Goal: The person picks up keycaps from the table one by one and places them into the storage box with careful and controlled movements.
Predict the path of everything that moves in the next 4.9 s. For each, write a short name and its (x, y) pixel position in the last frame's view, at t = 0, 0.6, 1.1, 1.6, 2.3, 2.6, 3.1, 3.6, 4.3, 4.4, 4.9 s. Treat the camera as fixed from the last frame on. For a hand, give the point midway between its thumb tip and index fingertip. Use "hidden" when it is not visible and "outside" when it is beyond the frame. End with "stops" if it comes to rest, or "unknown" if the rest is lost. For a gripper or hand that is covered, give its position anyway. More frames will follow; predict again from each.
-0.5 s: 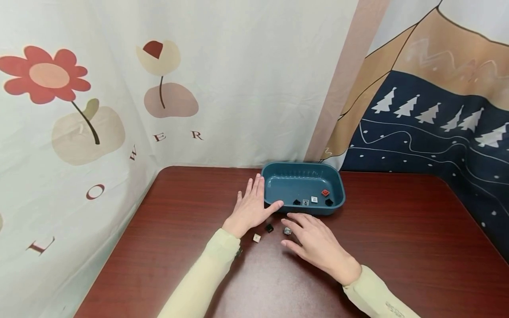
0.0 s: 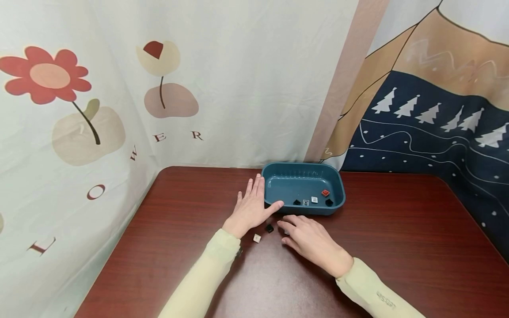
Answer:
white keycap: (286, 232) hidden hidden hidden (308, 213) (314, 203) (318, 192) stops
right hand: (273, 232) (277, 237) (278, 240) (283, 238) (298, 216) (304, 204) (309, 193) (310, 187) (311, 186) (312, 186) (320, 187)

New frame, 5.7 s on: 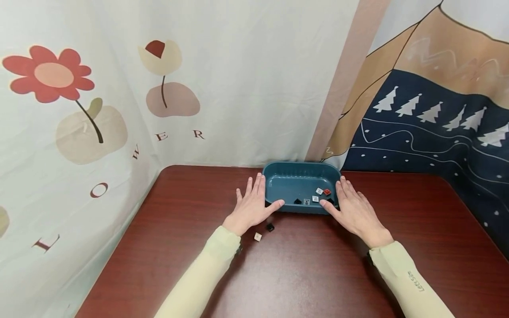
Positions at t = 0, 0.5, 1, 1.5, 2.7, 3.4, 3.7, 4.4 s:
white keycap: hidden hidden hidden hidden (235, 215) (237, 214) (239, 209) (265, 197)
left hand: (266, 188) (256, 185) (245, 188) (238, 202) (231, 216) (232, 215) (236, 210) (261, 197)

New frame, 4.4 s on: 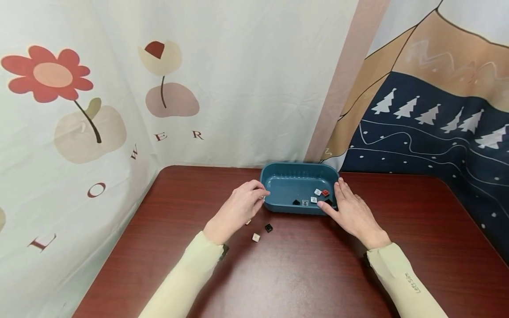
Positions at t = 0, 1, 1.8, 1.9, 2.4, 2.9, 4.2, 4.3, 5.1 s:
left hand: (259, 198) (275, 195) (277, 195) (276, 194) (259, 193) (244, 203) (242, 225) (242, 225) (243, 219)

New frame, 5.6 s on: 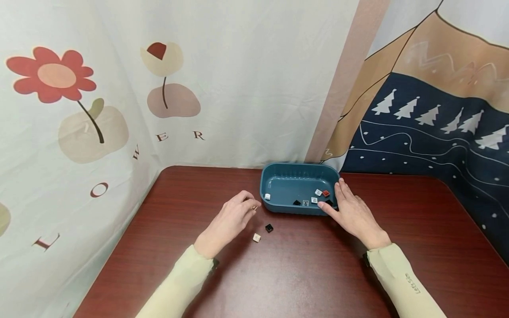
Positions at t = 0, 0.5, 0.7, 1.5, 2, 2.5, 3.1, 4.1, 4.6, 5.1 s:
tan keycap: (254, 209) (266, 201) (271, 199) (283, 191) (283, 193) (282, 193) (281, 194) hidden hidden (278, 196)
left hand: (251, 210) (263, 203) (268, 201) (280, 193) (280, 194) (278, 195) (277, 195) (280, 189) (277, 188) (266, 198)

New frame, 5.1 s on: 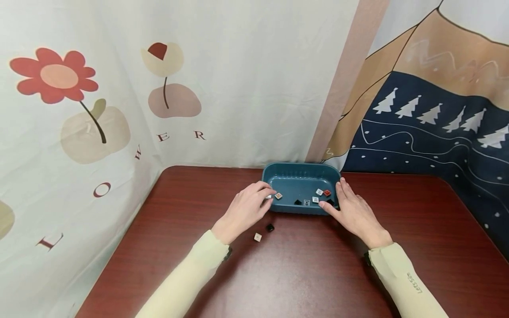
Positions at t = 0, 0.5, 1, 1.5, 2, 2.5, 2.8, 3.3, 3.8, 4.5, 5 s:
cream keycap: (258, 238) (258, 238) (258, 238) hidden hidden hidden hidden (263, 220) (271, 207) (279, 198) (284, 195)
left hand: (267, 198) (260, 211) (258, 234) (257, 246) (253, 243) (251, 238) (252, 235) (258, 222) (266, 209) (275, 201) (279, 197)

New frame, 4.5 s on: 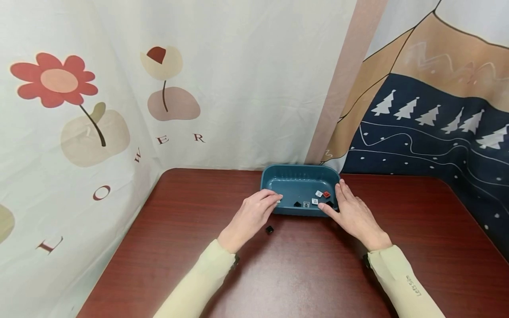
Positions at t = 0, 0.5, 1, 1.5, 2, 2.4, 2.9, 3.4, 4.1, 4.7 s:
left hand: (274, 203) (278, 199) (279, 197) (279, 197) (278, 195) (276, 208) (273, 235) (272, 245) (265, 240) (261, 237)

